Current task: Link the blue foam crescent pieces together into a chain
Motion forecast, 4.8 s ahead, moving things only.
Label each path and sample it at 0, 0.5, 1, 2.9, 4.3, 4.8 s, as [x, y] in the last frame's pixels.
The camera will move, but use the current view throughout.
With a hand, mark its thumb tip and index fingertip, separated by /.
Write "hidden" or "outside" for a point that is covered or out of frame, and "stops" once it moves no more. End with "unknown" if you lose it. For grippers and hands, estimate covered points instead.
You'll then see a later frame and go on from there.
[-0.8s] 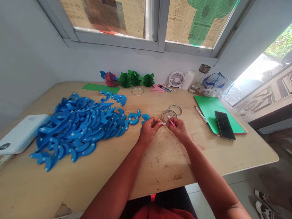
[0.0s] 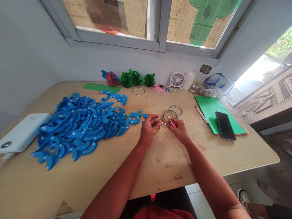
left hand: [163, 123]/[159, 118] [152, 121]/[150, 113] [151, 128]/[151, 117] unknown

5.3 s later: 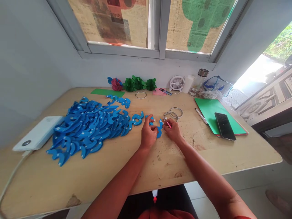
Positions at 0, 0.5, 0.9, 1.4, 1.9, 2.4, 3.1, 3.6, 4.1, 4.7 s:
linked pair of blue foam crescents: [160, 128] [159, 123] [159, 124] [159, 123] [160, 123] [160, 123] [158, 122] [156, 122] [157, 122] [159, 123]
left hand: [156, 129]/[152, 116] [155, 125]/[151, 113] [155, 124]/[150, 113] [157, 125]/[152, 114] [157, 125]/[153, 114] [159, 126]/[153, 114] [157, 125]/[149, 114] [155, 124]/[146, 113] [156, 124]/[147, 114] [159, 125]/[150, 115]
right hand: [163, 126]/[164, 126] [161, 126]/[162, 127] [161, 127]/[161, 128] [160, 126]/[161, 128] [161, 127]/[162, 129] [162, 127]/[162, 128] [160, 125]/[159, 127] [160, 126]/[157, 125] [161, 125]/[160, 125] [161, 126]/[163, 127]

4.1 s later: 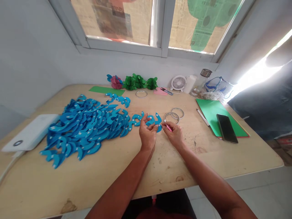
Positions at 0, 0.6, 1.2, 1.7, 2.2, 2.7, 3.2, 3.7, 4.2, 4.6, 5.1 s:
pink thread snips: [168, 127] [167, 127] [171, 125] [175, 122] [173, 124] [172, 124] [172, 124] [175, 122] [170, 125] [173, 124] [174, 124]
linked pair of blue foam crescents: [158, 123] [160, 124] [164, 122] [167, 123] [168, 126] [167, 127] [168, 125] [159, 119] [161, 121] [163, 120] [164, 120]
left hand: [157, 125]/[148, 115] [161, 126]/[152, 116] [164, 128]/[155, 117] [166, 130]/[158, 118] [167, 132]/[161, 119] [167, 131]/[162, 120] [166, 131]/[160, 118] [159, 126]/[152, 116] [161, 127]/[156, 117] [162, 126]/[159, 121] [163, 128]/[163, 125]
right hand: [163, 127]/[161, 126] [163, 127]/[164, 129] [167, 124]/[167, 126] [169, 122]/[169, 123] [166, 125]/[167, 124] [166, 127]/[166, 125] [166, 124]/[167, 126] [168, 123]/[170, 125] [164, 126]/[165, 128] [166, 125]/[167, 126] [167, 124]/[168, 126]

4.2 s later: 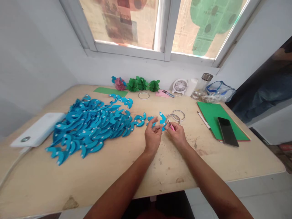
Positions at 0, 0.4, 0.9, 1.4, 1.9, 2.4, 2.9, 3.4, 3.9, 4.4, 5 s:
left hand: [163, 128]/[158, 118] [163, 127]/[161, 122] [165, 129]/[164, 126] [163, 128]/[160, 122] [164, 128]/[159, 122] [165, 128]/[161, 123] stops

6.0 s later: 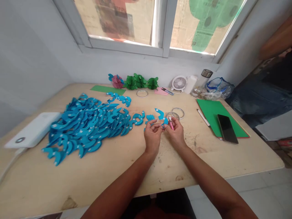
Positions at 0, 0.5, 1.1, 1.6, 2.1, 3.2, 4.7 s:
pink thread snips: [171, 124] [171, 123] [173, 123] [165, 127] [167, 126] [171, 123] [175, 121]
linked pair of blue foam crescents: [162, 118] [163, 119] [164, 119] [155, 121] [157, 123] [159, 125] [166, 135]
left hand: [164, 126]/[157, 121] [164, 127]/[158, 121] [162, 126]/[153, 118] [161, 124]/[151, 117] [160, 123]/[150, 116] [162, 124]/[152, 115] [170, 133]/[169, 122]
right hand: [165, 125]/[168, 119] [166, 124]/[170, 117] [169, 124]/[173, 115] [164, 129]/[164, 118] [164, 128]/[166, 118] [166, 125]/[167, 119] [170, 122]/[172, 117]

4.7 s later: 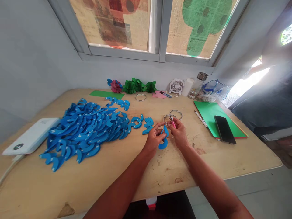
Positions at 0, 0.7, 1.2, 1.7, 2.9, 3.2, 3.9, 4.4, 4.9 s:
pink thread snips: [173, 123] [173, 123] [168, 128] [169, 127] [167, 127] [166, 127] [166, 128] [167, 128] [169, 126]
left hand: [168, 135]/[167, 124] [165, 132]/[162, 123] [163, 129]/[160, 125] [162, 128]/[163, 127] [162, 130]/[164, 131] stops
right hand: [168, 124]/[169, 119] [167, 125]/[170, 119] [162, 130]/[164, 122] [163, 128]/[165, 121] [165, 130]/[165, 120] stops

